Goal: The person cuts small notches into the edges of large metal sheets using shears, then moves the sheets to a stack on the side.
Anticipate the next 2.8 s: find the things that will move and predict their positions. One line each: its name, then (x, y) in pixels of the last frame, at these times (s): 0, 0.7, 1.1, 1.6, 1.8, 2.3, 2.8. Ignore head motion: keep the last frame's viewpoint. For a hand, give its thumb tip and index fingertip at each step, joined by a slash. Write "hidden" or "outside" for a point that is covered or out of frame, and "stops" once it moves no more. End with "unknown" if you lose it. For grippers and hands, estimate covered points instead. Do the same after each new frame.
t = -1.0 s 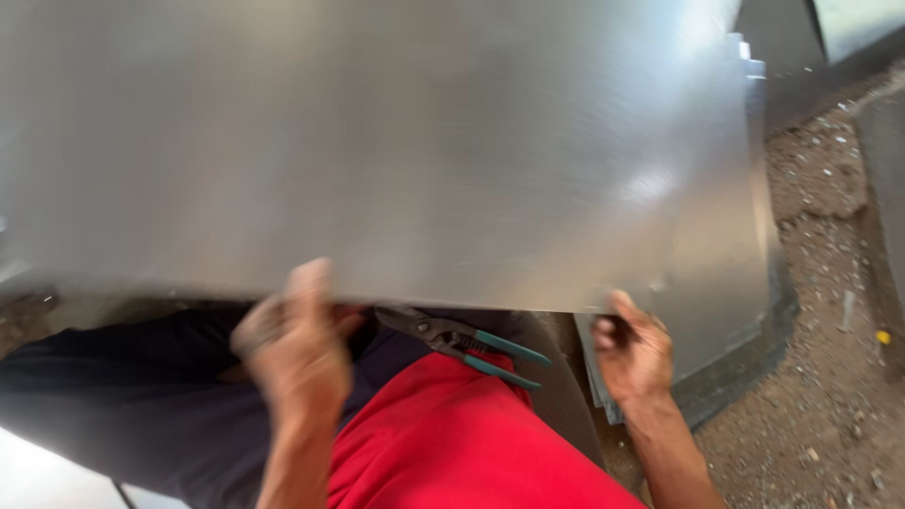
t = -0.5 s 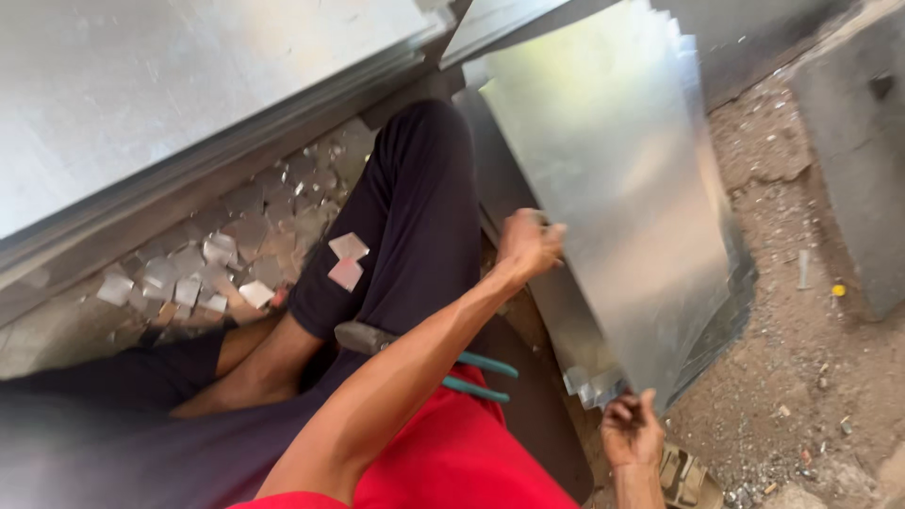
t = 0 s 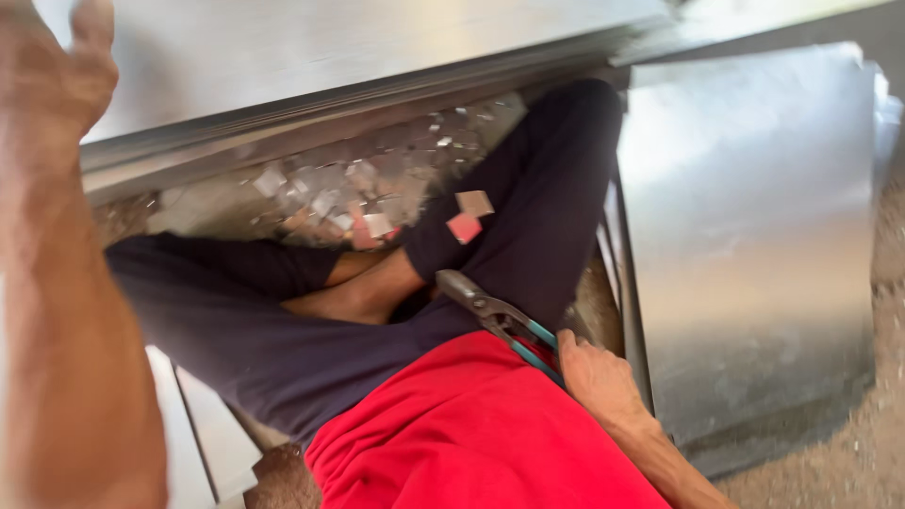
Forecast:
large shiny metal sheet: (332, 45) (353, 54) (377, 64) (370, 89) (370, 85) (296, 153) (299, 197)
teal-handled metal shears: (498, 317) (521, 316) (333, 305) (299, 289) (313, 284) (455, 283) (494, 245)
left hand: (101, 40)/outside (124, 255)/(139, 245) (209, 255)/(221, 242) (209, 257)/(223, 242) (196, 233)/(208, 233) (329, 212)/(353, 249) (443, 189)/(449, 176)
right hand: (566, 362)/(572, 344) (500, 348)/(485, 337) (401, 385)/(384, 335) (375, 376)/(367, 351) (388, 363)/(383, 352) (499, 364)/(473, 328) (492, 337)/(479, 282)

